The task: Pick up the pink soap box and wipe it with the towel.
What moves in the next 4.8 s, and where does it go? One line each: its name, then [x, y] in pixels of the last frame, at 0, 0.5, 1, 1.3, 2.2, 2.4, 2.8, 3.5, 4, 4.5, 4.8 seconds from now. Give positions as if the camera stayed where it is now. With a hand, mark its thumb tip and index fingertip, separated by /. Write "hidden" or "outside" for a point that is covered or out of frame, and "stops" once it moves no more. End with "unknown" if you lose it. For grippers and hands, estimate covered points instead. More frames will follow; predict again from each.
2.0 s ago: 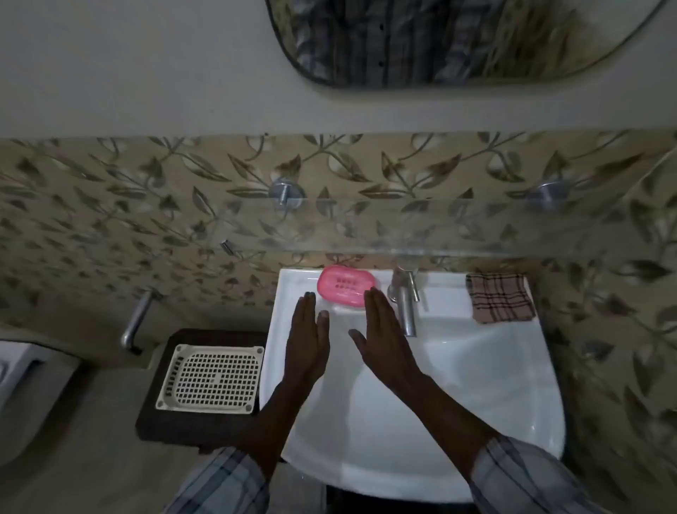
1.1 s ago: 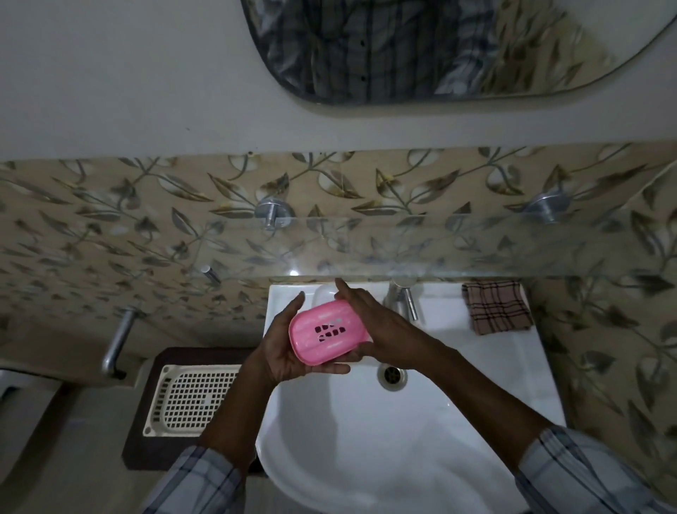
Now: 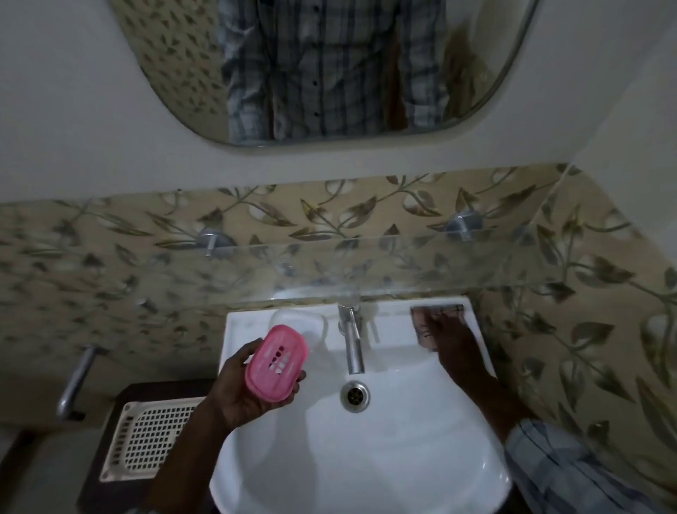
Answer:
pink soap box: [277, 364] [282, 364] [281, 382] [282, 367] [277, 340] [278, 362] [271, 356] [286, 353] [290, 353] [288, 365] [291, 377]
pink checked towel: [435, 323] [375, 358] [287, 367] [284, 355] [325, 349] [281, 347] [270, 345] [317, 366] [315, 381] [327, 353] [309, 373]
left hand: [270, 345]/[300, 363] [276, 338]/[308, 353] [290, 343]/[319, 350] [278, 331]/[308, 336] [277, 316]/[304, 325] [284, 322]/[315, 330] [274, 334]/[299, 329] [273, 331]/[291, 314] [280, 335]/[296, 325] [278, 345]/[303, 347] [295, 352]/[322, 363]
right hand: [436, 326]/[430, 315] [360, 355]/[368, 329] [297, 361]/[285, 348] [290, 355]/[278, 334] [347, 341]/[316, 325] [296, 347]/[282, 330] [294, 349]/[281, 323] [309, 342]/[318, 346] [316, 345]/[319, 349] [330, 351]/[320, 333] [315, 372]/[301, 358]

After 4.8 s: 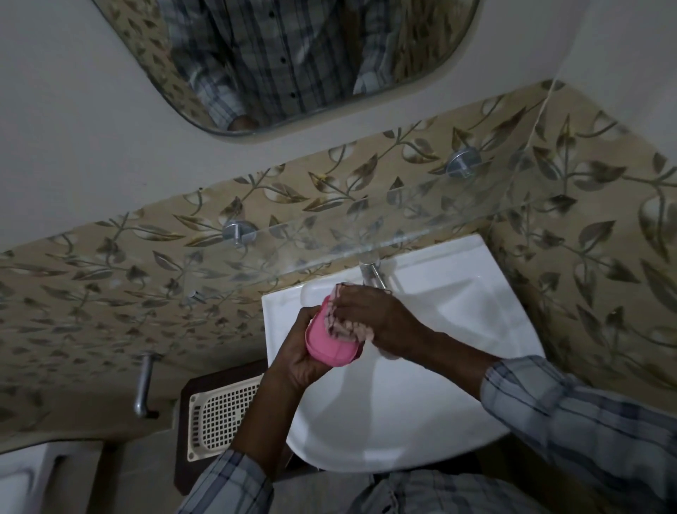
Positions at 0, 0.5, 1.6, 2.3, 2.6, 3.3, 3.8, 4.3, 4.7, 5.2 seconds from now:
pink soap box: [332, 333] [326, 320] [327, 318] [324, 331] [324, 326] [333, 344] [334, 340] [334, 345] [333, 323] [327, 318]
pink checked towel: [348, 322] [343, 331] [342, 336] [355, 302] [378, 321] [331, 319] [366, 290] [334, 324] [333, 296] [365, 333]
left hand: [330, 311]/[356, 315] [327, 301]/[355, 304] [320, 306]/[350, 308] [311, 310]/[338, 314] [311, 308]/[334, 312] [329, 299]/[357, 304] [331, 315]/[354, 331] [337, 310]/[354, 312] [321, 306]/[343, 302] [310, 302]/[330, 301]
right hand: [352, 322]/[337, 314] [351, 327]/[345, 322] [348, 350]/[331, 343] [357, 297]/[348, 283] [365, 302]/[380, 286] [352, 334]/[330, 313] [355, 307]/[364, 279] [338, 317]/[323, 307] [341, 298]/[335, 284] [351, 303]/[353, 309]

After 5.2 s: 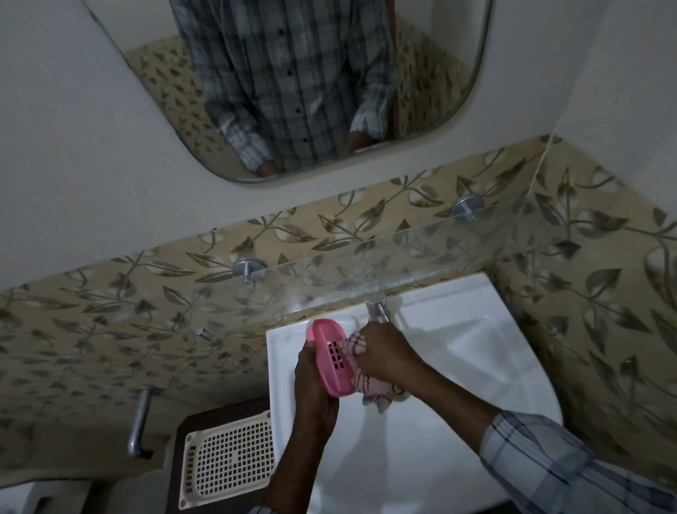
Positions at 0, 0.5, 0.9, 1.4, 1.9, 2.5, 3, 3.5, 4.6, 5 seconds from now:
pink soap box: [332, 357] [335, 360] [333, 369] [334, 359] [345, 354] [336, 370] [329, 373] [341, 361] [323, 366] [331, 366]
pink checked towel: [370, 374] [336, 365] [360, 351] [377, 386] [379, 377] [353, 356] [344, 358] [345, 350] [339, 372] [347, 356]
left hand: [316, 341]/[335, 339] [337, 339]/[358, 343] [325, 344]/[353, 349] [316, 350]/[335, 339] [358, 342]/[338, 349] [335, 344]/[365, 355] [336, 342]/[355, 348] [326, 341]/[349, 333] [324, 340]/[347, 353] [333, 339]/[355, 345]
right hand: [356, 343]/[359, 348] [357, 375]/[328, 363] [374, 364]/[346, 359] [365, 365]/[362, 365] [361, 377]/[364, 362] [361, 352]/[338, 347] [347, 372]/[329, 363] [342, 352]/[337, 333] [344, 369]/[332, 377] [355, 377]/[331, 374]

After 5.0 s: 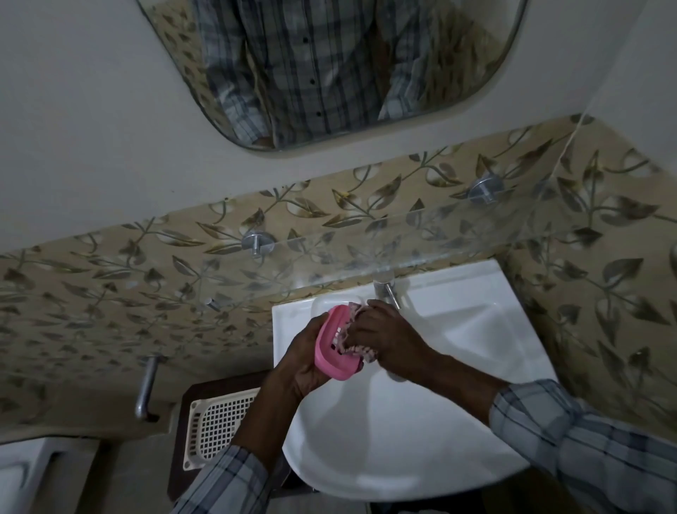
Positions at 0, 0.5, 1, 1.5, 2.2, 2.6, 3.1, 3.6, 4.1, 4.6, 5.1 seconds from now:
pink soap box: [337, 343] [337, 343] [337, 343] [339, 341] [312, 342] [336, 343] [334, 345] [332, 343] [330, 350] [336, 350] [327, 349]
pink checked towel: [353, 335] [353, 335] [350, 343] [363, 318] [383, 326] [378, 341] [381, 359] [345, 356] [375, 315] [346, 371] [350, 342]
left hand: [341, 317]/[362, 325] [344, 319]/[364, 329] [353, 316]/[371, 326] [339, 313]/[362, 322] [292, 325]/[319, 325] [317, 320]/[349, 323] [314, 322]/[343, 327] [319, 319]/[348, 333] [323, 323]/[350, 337] [331, 323]/[363, 340] [330, 313]/[358, 329]
right hand: [361, 356]/[337, 351] [356, 342]/[342, 344] [355, 333]/[342, 338] [366, 326]/[350, 328] [374, 311]/[373, 303] [381, 331]/[379, 325] [377, 350]/[368, 338] [368, 367]/[344, 344] [368, 324]/[376, 291] [370, 367]/[339, 357] [370, 345]/[349, 335]

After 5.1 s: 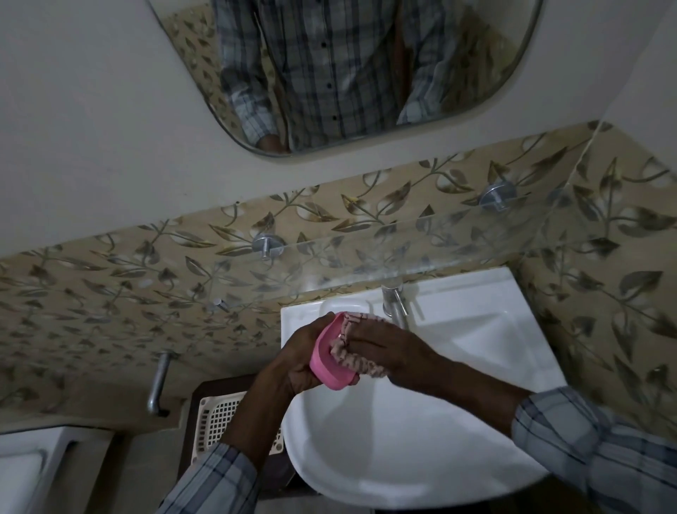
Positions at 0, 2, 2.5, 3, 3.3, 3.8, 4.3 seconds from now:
pink soap box: [333, 353] [352, 356] [344, 331] [349, 352] [352, 344] [364, 356] [370, 380]
pink checked towel: [357, 348] [367, 362] [365, 328] [395, 323] [352, 356] [379, 317] [376, 330]
right hand: [377, 351]/[355, 341] [380, 376]/[355, 354] [345, 362]/[351, 317] [380, 325]/[383, 300] [357, 368]/[347, 340] [371, 341]/[369, 302] [368, 337]/[374, 307]

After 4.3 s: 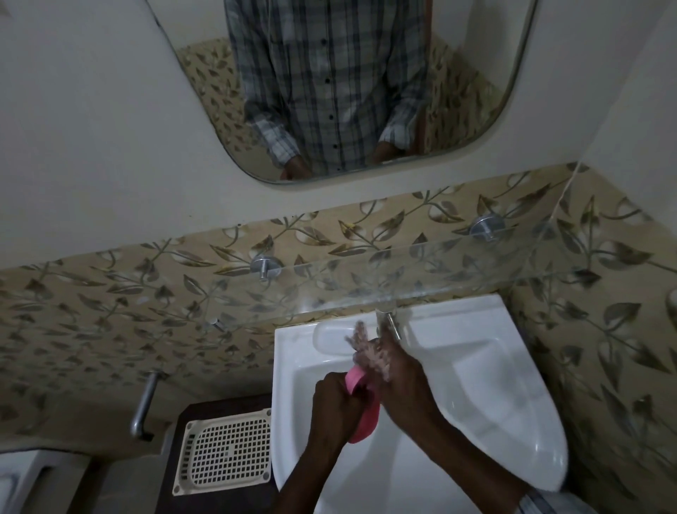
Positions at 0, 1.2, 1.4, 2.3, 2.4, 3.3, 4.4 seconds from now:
pink soap box: [362, 404] [350, 367] [347, 375] [354, 393] [346, 404] [349, 377] [351, 365]
pink checked towel: [369, 353] [373, 352] [352, 363] [361, 354] [343, 366] [358, 348] [374, 352]
left hand: [362, 387]/[361, 402] [360, 372]/[356, 362] [359, 380]/[364, 372] [366, 388]/[366, 379] [360, 384]/[366, 370] [357, 364]/[356, 374] [350, 336]/[337, 316]
right hand: [361, 359]/[367, 329] [375, 367]/[368, 337] [369, 382]/[358, 339] [366, 365]/[351, 335] [354, 366]/[337, 337] [360, 362]/[348, 338] [370, 345]/[364, 337]

